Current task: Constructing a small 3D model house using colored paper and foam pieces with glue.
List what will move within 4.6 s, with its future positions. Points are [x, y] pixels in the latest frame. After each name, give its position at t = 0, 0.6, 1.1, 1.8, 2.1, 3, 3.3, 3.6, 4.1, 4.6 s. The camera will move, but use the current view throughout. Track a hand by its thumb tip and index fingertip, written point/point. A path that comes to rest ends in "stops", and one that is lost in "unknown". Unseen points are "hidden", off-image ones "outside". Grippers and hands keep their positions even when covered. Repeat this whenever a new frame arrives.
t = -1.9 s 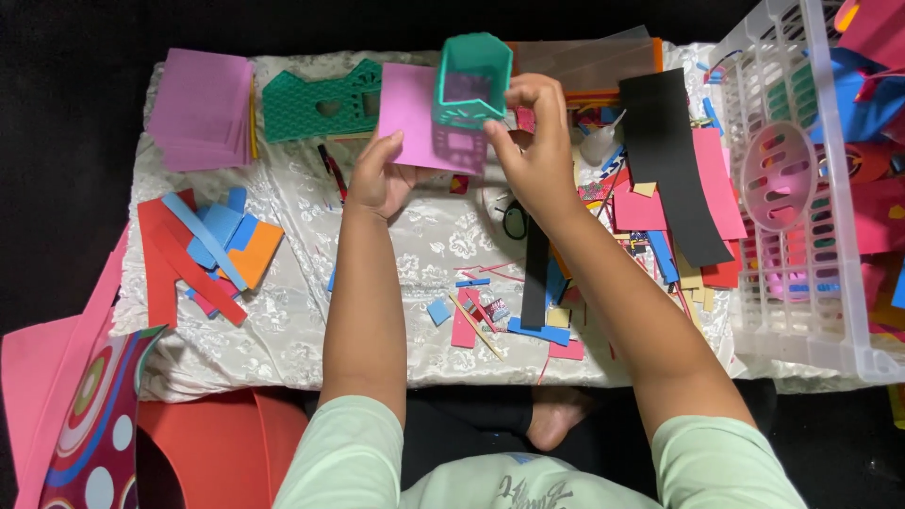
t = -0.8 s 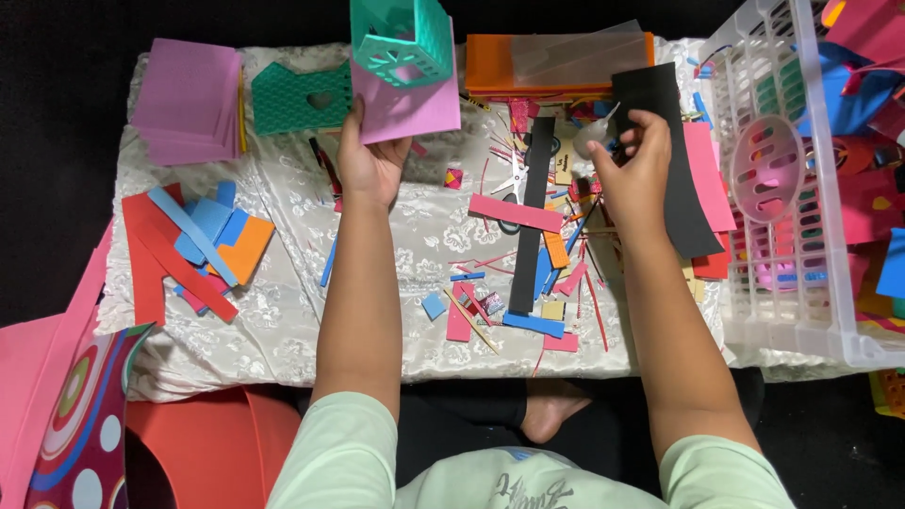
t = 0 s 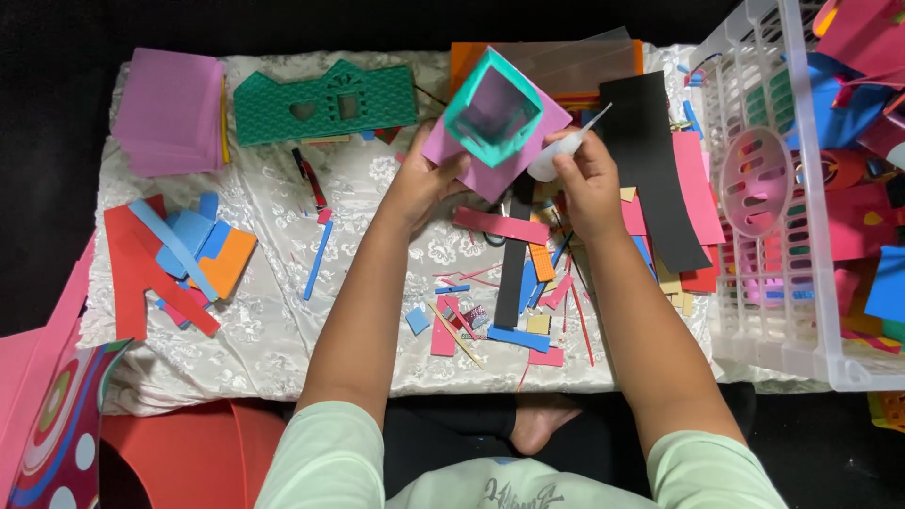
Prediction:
green foam house on pink base: [495, 120] [516, 151] [491, 173] [496, 180] [499, 184] stops
small white glue bottle: [557, 156] [586, 152] [625, 152] [632, 165] [628, 171] [620, 176] stops
left hand: [469, 157]/[454, 124] [489, 252]/[479, 115] [486, 175]/[474, 135] [484, 173]/[480, 144] stops
right hand: [556, 153]/[550, 136] [576, 157]/[576, 139] [638, 152]/[636, 114] [614, 167]/[614, 144] [619, 169]/[608, 149] [604, 175]/[596, 156] [604, 176]/[595, 156] [605, 176]/[595, 156] [603, 180]/[594, 162] [606, 179]/[596, 164]

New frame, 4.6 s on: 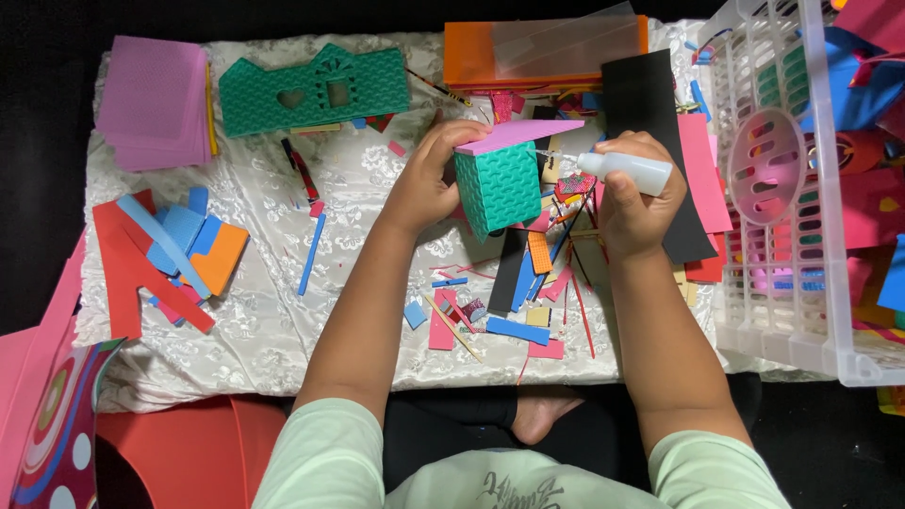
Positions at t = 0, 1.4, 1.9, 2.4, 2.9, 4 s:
green foam house on pink base: [501, 177] [496, 173] [492, 168] [399, 97] [406, 91] [424, 96]
small white glue bottle: [628, 171] [662, 155] [687, 148] [600, 125] stops
pink strip with diamond-patterned side: [536, 222] [536, 222] [536, 222] [536, 222] [536, 222] [524, 185]
left hand: [486, 168]/[484, 136] [486, 167]/[480, 135] [486, 164]/[475, 129] [423, 141]/[411, 112] [414, 135]/[406, 110] [445, 163]/[383, 92]
right hand: [612, 170]/[601, 153] [651, 147]/[650, 136] [679, 139]/[682, 126] [602, 135]/[622, 106] [588, 145]/[625, 110] [536, 196]/[532, 184]

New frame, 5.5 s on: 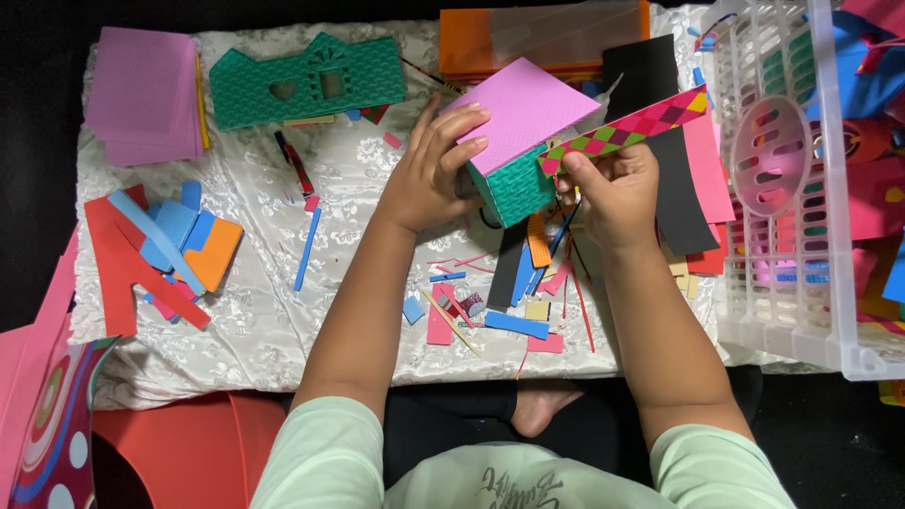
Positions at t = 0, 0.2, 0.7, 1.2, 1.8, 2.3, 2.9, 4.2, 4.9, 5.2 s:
green foam house on pink base: [516, 141] [515, 141] [516, 142] [516, 140] [517, 138] [514, 132] [514, 133] [508, 125] stops
pink strip with diamond-patterned side: [624, 131] [625, 134] [622, 136] [620, 135] [615, 138] [607, 134] [599, 122] stops
left hand: [500, 182]/[487, 142] [497, 182]/[486, 141] [496, 182]/[488, 144] [491, 182]/[489, 146] [494, 178]/[488, 149] [486, 188]/[485, 161] [485, 185]/[484, 158] [490, 174]/[484, 163] stops
right hand: [573, 154]/[581, 146] [570, 153]/[580, 149] [569, 153]/[582, 150] [565, 153]/[579, 148] [557, 152]/[580, 147] [561, 163]/[579, 130] [551, 167]/[583, 109] [544, 174]/[594, 136] stops

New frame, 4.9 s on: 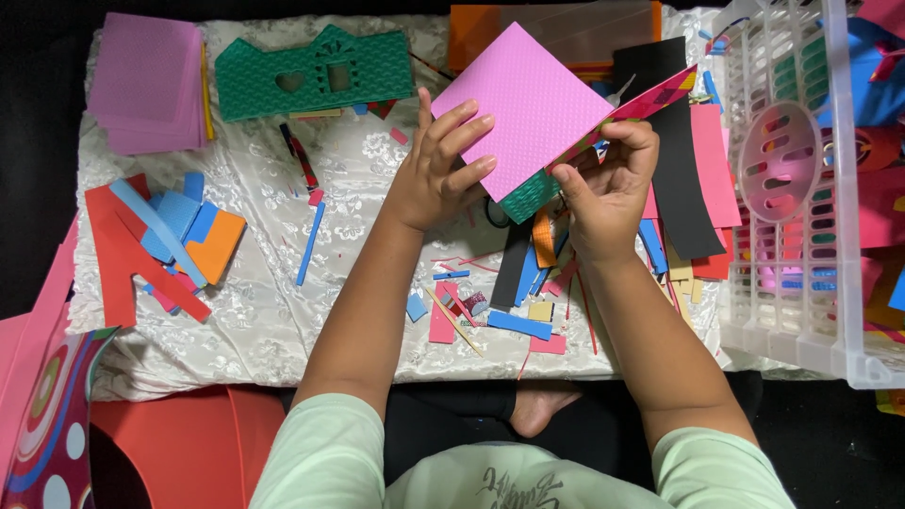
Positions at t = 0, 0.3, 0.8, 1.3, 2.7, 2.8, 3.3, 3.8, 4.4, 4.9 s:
green foam house on pink base: [519, 122] [519, 121] [522, 121] [526, 126] [472, 149] [474, 149] [487, 146] [486, 139] [496, 116] [496, 136]
pink strip with diamond-patterned side: [622, 115] [625, 114] [618, 115] [621, 127] [557, 175] [553, 180] [548, 199] [527, 198] [562, 180] [557, 188]
left hand: [498, 171]/[494, 162] [499, 169]/[493, 162] [501, 166]/[496, 163] [499, 167]/[493, 168] [449, 134]/[434, 109] [450, 135]/[435, 109] [446, 145]/[429, 114] [482, 168]/[417, 132] [458, 140]/[419, 145] [436, 133]/[453, 154]
right hand: [558, 170]/[608, 133] [555, 170]/[609, 132] [554, 176]/[609, 135] [549, 184]/[594, 113] [505, 227]/[513, 171] [516, 214]/[529, 176] [514, 211]/[538, 199] [535, 202]/[513, 180] [562, 174]/[543, 172] [563, 173]/[543, 175]

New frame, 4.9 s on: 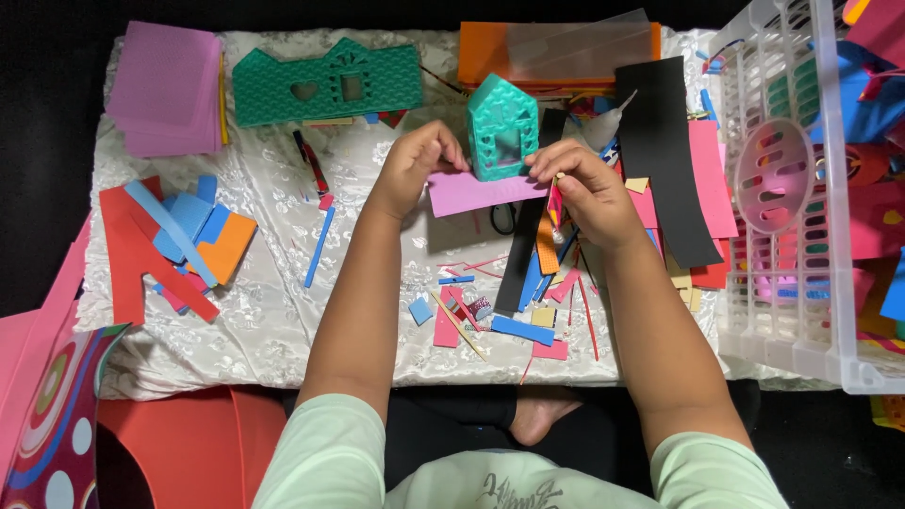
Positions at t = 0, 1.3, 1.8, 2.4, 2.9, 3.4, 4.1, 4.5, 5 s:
green foam house on pink base: [498, 146] [470, 144] [463, 134] [473, 135] [482, 148] [478, 157] [476, 164] [486, 157] [485, 156]
pink strip with diamond-patterned side: [556, 195] [523, 193] [527, 168] [532, 142] [543, 148] [540, 166] [530, 176] [530, 160] [530, 140]
left hand: [441, 141]/[456, 163] [472, 161]/[427, 121] [471, 163]/[409, 124] [489, 163]/[423, 139] [494, 179]/[433, 134] [493, 182]/[451, 130] [489, 183]/[454, 142] [492, 176]/[459, 137] [492, 173]/[457, 135]
right hand: [561, 180]/[542, 183] [522, 196]/[520, 162] [517, 188]/[515, 136] [531, 167]/[538, 117] [525, 167]/[536, 123] [523, 172]/[525, 138] [520, 172]/[516, 137] [534, 167]/[527, 135] [541, 162]/[531, 135]

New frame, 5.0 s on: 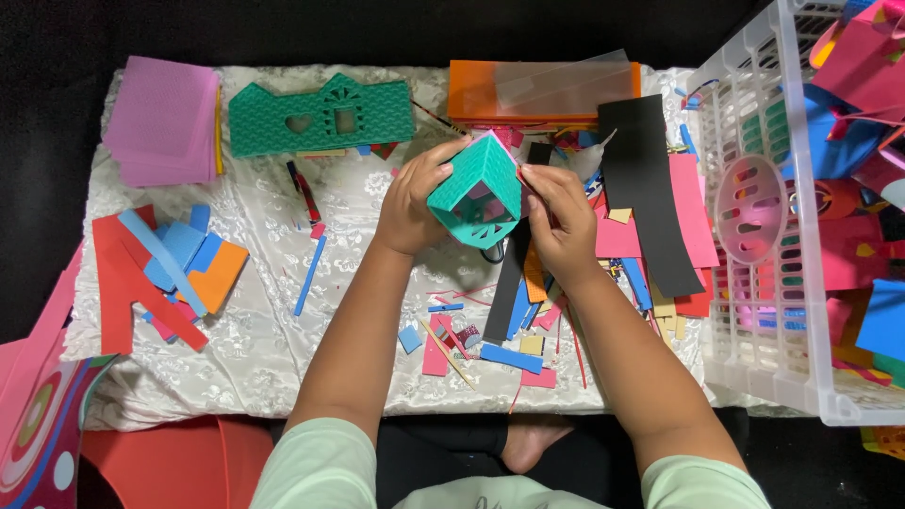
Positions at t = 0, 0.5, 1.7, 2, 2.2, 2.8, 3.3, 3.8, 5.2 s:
green foam house on pink base: [477, 188] [471, 179] [457, 150] [461, 153] [464, 156] [465, 164] [479, 191] [480, 183] [485, 194]
pink strip with diamond-patterned side: [519, 174] [525, 174] [531, 148] [536, 157] [538, 164] [527, 187] [528, 249] [516, 232] [519, 226]
left hand: [483, 204]/[450, 168] [473, 193]/[434, 143] [480, 170]/[418, 117] [482, 179]/[420, 118] [481, 185]/[422, 121] [477, 193]/[433, 125] [469, 224]/[467, 184] [468, 203]/[463, 173] [459, 185]/[461, 155]
right hand: [530, 195]/[520, 169] [550, 201]/[521, 157] [553, 179]/[547, 143] [540, 181]/[538, 159] [541, 178]/[537, 162] [546, 183]/[527, 178] [530, 249]/[510, 222] [526, 235]/[530, 224] [530, 225]/[524, 216]

